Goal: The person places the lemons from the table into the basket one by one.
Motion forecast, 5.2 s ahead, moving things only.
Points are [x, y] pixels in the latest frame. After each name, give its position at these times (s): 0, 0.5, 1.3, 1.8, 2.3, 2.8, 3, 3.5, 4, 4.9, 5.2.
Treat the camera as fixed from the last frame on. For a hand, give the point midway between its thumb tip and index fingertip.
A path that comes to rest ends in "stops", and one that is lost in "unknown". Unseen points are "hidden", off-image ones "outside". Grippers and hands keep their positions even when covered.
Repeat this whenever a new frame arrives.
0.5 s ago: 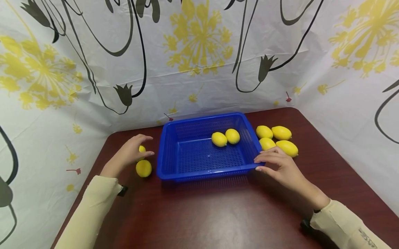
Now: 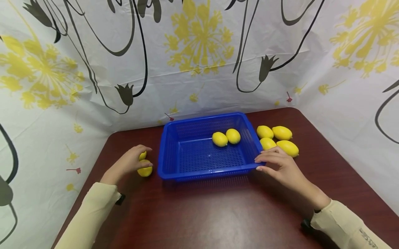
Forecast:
yellow lemon: [145, 169] [146, 168] [147, 167] [147, 167] [148, 163] [146, 152] [147, 150] [152, 142] [159, 138] [177, 132] [183, 131]
left hand: [155, 158] [153, 165] [151, 168] [152, 168] [153, 164] [151, 152] [152, 150] [157, 143] [163, 138] [182, 134] [188, 133]

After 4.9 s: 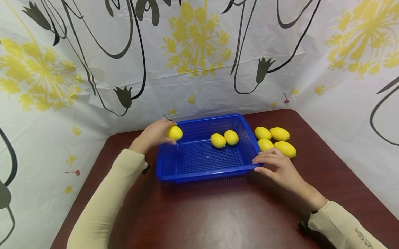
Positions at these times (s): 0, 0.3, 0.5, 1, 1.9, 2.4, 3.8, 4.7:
yellow lemon: [175, 133] [181, 133] [184, 133] [188, 133] [200, 135] [204, 138] [206, 143] [206, 143]
left hand: [180, 135] [186, 134] [190, 134] [194, 134] [205, 136] [208, 139] [211, 144] [211, 144]

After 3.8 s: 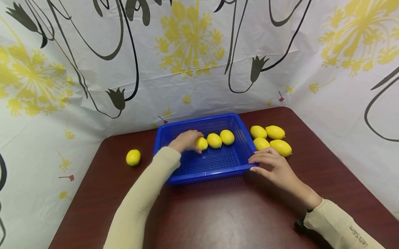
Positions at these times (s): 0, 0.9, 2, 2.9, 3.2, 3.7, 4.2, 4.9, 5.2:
left hand: [206, 145] [207, 144] [204, 135] [192, 123] [183, 123] [165, 127] [150, 133] [140, 146] [138, 150]

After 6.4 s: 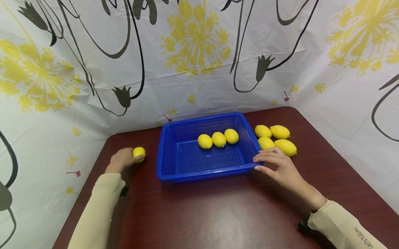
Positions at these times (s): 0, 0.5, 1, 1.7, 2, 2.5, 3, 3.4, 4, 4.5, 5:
yellow lemon: [139, 154] [140, 154] [140, 153] [141, 152] [141, 150] [143, 142] [149, 133] [156, 128] [168, 126] [176, 124] [182, 123]
left hand: [142, 156] [143, 157] [143, 157] [143, 155] [144, 152] [146, 144] [153, 137] [161, 132] [173, 130] [179, 130] [186, 127]

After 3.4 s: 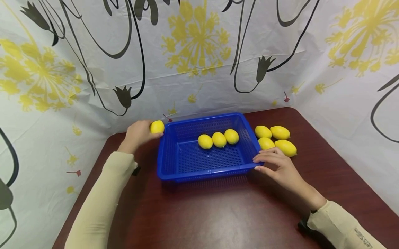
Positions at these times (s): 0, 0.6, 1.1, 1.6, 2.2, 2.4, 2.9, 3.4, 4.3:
yellow lemon: [157, 128] [169, 126] [177, 124] [183, 123] [190, 128] [191, 131] [191, 138] [193, 140] [193, 142]
left hand: [162, 132] [174, 130] [180, 130] [186, 127] [193, 132] [194, 135] [195, 141] [196, 143] [196, 144]

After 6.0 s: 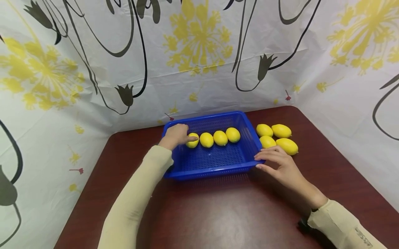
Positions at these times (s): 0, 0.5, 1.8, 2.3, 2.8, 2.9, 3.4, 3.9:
left hand: [195, 138] [195, 128] [178, 145] [174, 161] [173, 170] stops
right hand: [261, 163] [260, 163] [260, 163] [260, 163] [260, 162] [260, 162] [259, 159] [267, 141]

